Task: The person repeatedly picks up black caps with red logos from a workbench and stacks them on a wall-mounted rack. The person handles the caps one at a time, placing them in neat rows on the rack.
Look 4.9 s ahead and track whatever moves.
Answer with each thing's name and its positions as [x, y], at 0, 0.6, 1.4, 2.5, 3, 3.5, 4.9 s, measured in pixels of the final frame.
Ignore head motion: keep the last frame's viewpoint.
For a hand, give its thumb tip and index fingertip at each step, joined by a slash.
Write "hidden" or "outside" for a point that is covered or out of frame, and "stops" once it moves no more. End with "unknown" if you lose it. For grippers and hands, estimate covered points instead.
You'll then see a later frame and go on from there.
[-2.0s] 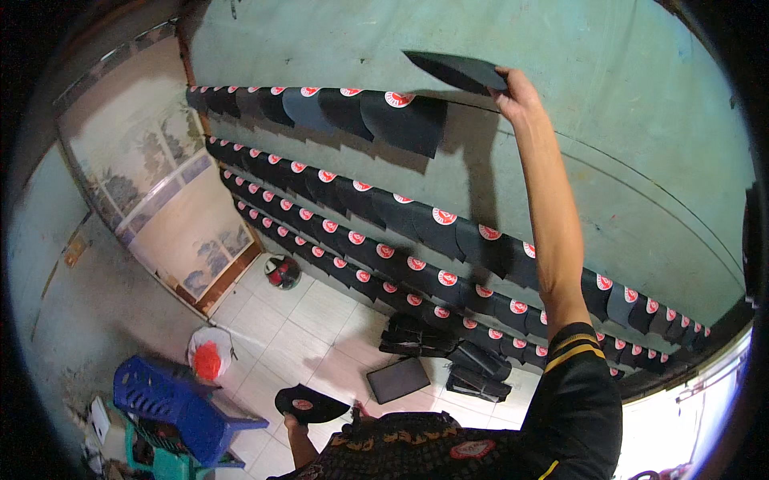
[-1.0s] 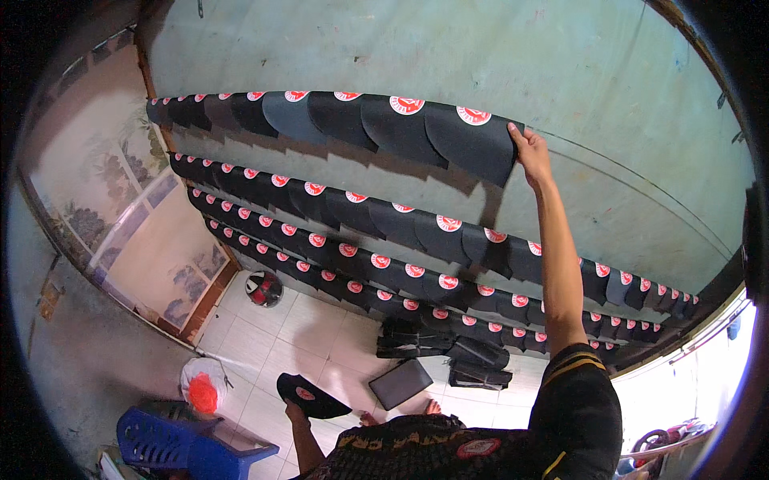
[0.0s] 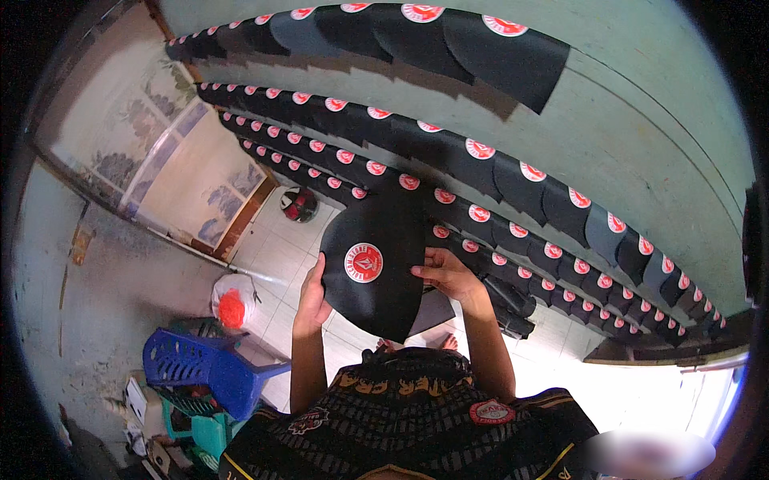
black cap panel with red logo: [373, 264] [543, 184] [613, 69] [616, 122] stops
left hand: [321, 254]/[343, 253] [479, 133]/[468, 145] [560, 14]/[541, 14] [372, 339]/[371, 346] [538, 373]/[531, 378] [569, 393]/[565, 391] [610, 433]/[602, 432]
right hand: [419, 262]/[408, 255] [616, 183]/[609, 191] [653, 66]/[644, 75] [454, 438]/[452, 442] [495, 465]/[489, 463] [508, 472]/[499, 471] outside

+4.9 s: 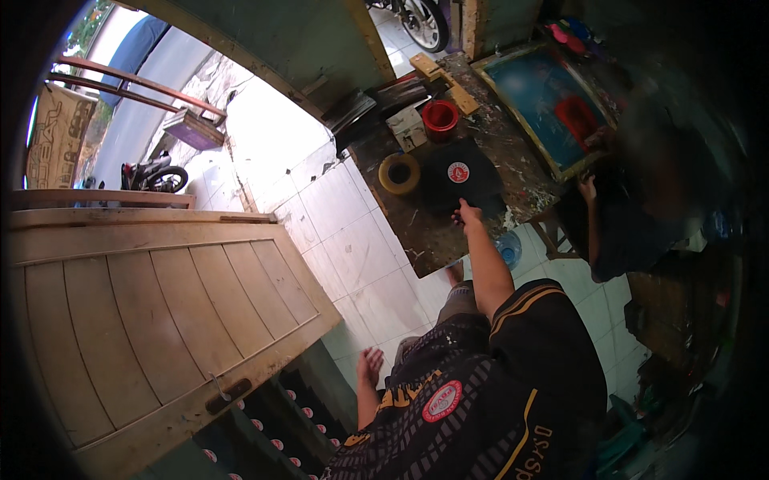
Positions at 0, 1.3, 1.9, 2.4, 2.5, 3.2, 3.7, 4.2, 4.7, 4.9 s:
black cap panel with red logo: [460, 176] [370, 285] [400, 283] [348, 277] [347, 292] [333, 374] outside outside outside outside
black cap panel with red logo: hidden hidden hidden [466, 175] [466, 175] [415, 204] [375, 419] outside outside outside
left hand: [366, 348]/[373, 346] [323, 256]/[361, 233] [314, 282]/[350, 257] [287, 316]/[317, 281] [290, 332]/[318, 297] [308, 412]/[316, 377] outside outside outside outside
right hand: [460, 198]/[459, 208] [446, 220]/[455, 218] [426, 227]/[425, 226] [450, 238]/[445, 239] [456, 199]/[453, 207] [436, 207]/[426, 194] [349, 408]/[342, 395] outside outside outside

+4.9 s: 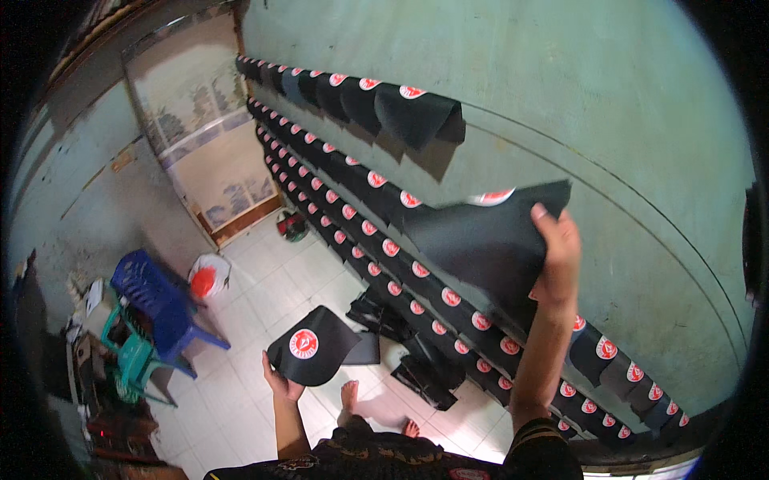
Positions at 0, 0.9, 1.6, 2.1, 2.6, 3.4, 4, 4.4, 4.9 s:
black cap panel with red logo: [312, 346] [320, 260] [319, 258] [322, 262] [373, 269] [583, 112] [550, 187] [552, 194] [531, 189]
black cap panel with red logo: [487, 240] [478, 135] [480, 143] [475, 144] [466, 141] stops
left hand: [262, 352]/[290, 339] [277, 243]/[302, 239] [275, 241]/[300, 238] [279, 242]/[304, 241] [320, 230]/[350, 234] [511, 48]/[519, 60] [505, 115]/[487, 120] [413, 155]/[404, 165] [427, 296]/[420, 304]
right hand: [540, 209]/[535, 200] [519, 137]/[512, 139] [525, 139]/[518, 144] [519, 139]/[515, 144] [422, 251]/[417, 253] [633, 116]/[622, 126] [598, 176]/[585, 184] [595, 185]/[582, 190] [568, 312]/[566, 316]

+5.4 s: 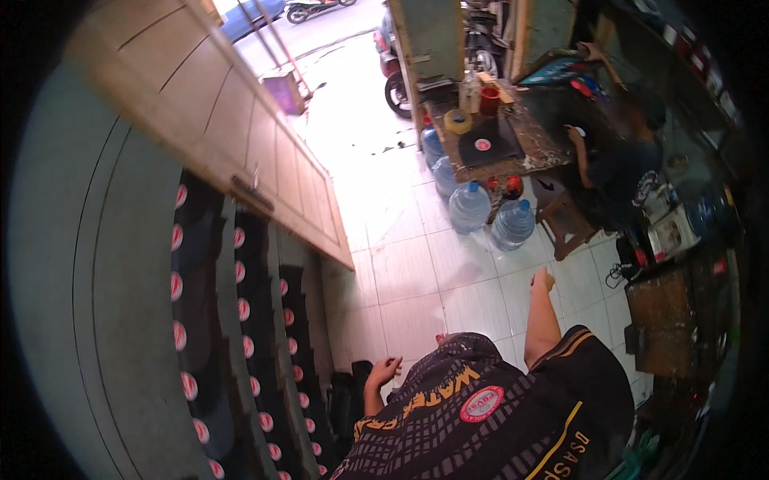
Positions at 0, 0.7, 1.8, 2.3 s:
black cap panel with red logo: [487, 146] [487, 146] [470, 142] [495, 214]
left hand: [400, 358]/[399, 361] [371, 285]/[376, 290] [423, 259]/[433, 267] [454, 217]/[471, 216]
right hand: [542, 269]/[537, 274] [479, 238]/[478, 241] [480, 149]/[478, 150] [507, 215]/[510, 215]

